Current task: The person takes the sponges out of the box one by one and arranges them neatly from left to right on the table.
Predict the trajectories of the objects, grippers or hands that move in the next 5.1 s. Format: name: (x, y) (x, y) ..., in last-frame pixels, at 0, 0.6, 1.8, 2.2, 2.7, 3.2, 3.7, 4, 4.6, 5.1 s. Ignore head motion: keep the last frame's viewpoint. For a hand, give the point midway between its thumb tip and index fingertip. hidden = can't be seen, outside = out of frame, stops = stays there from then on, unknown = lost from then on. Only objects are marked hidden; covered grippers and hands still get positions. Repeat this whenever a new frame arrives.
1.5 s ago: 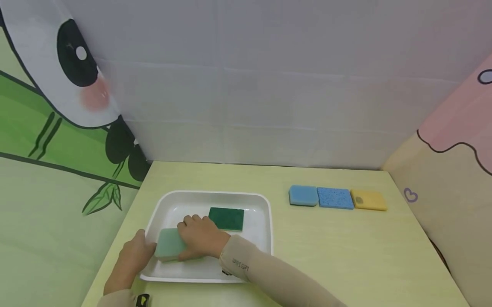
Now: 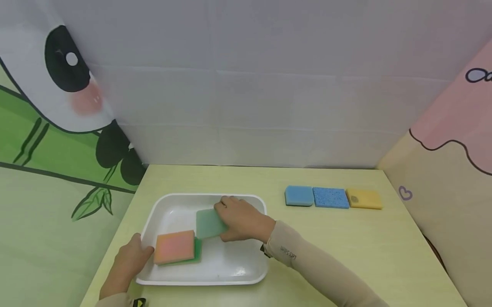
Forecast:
pale green sponge: (215, 223) (267, 201) (300, 224) (296, 236) stops
left hand: (140, 243) (144, 242) (134, 244) (128, 246) stops
right hand: (214, 221) (263, 201) (293, 222) (289, 233) (289, 233) (290, 232) (288, 229) (274, 222) (230, 218) (208, 222)

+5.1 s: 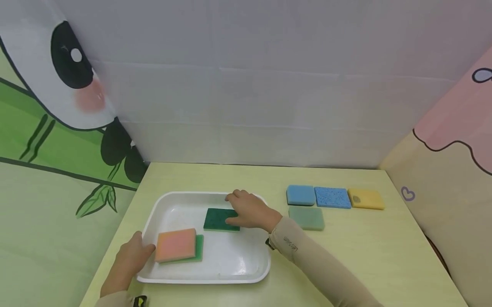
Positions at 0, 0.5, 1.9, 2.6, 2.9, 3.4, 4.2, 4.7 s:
dark green sponge: (222, 219) (222, 220) (222, 218) (223, 213) (236, 212) (261, 206) (305, 208) (335, 210)
right hand: (220, 210) (213, 215) (216, 218) (219, 213) (230, 211) (254, 206) (298, 209) (327, 211)

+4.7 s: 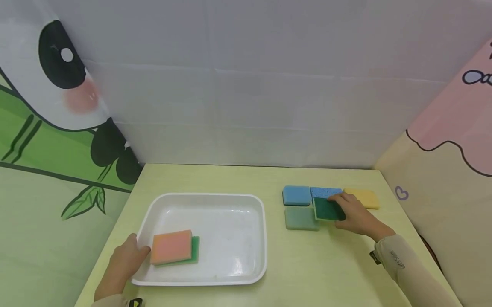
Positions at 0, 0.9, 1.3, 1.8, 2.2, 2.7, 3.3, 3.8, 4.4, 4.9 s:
dark green sponge: (331, 209) (338, 215) stops
right hand: (323, 210) (330, 216) (327, 218) (326, 220) (326, 220) (327, 213) (315, 207) (268, 202) (225, 211) (192, 228)

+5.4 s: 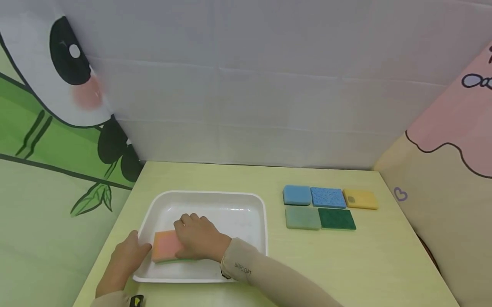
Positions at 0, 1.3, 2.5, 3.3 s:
pink-orange sponge: (172, 245) (173, 246) (223, 217) (273, 209)
right hand: (173, 240) (173, 246) (222, 216) (263, 208)

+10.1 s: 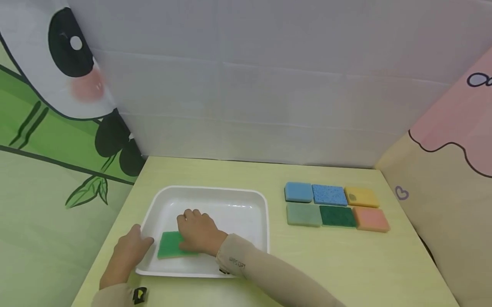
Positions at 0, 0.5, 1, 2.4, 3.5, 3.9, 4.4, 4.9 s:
bright green sponge: (180, 244) (180, 244) (181, 245) (236, 217) (300, 221) (307, 233) (307, 239) hidden
right hand: (178, 233) (175, 240) (176, 245) (234, 216) (295, 221) (302, 231) (301, 237) unknown

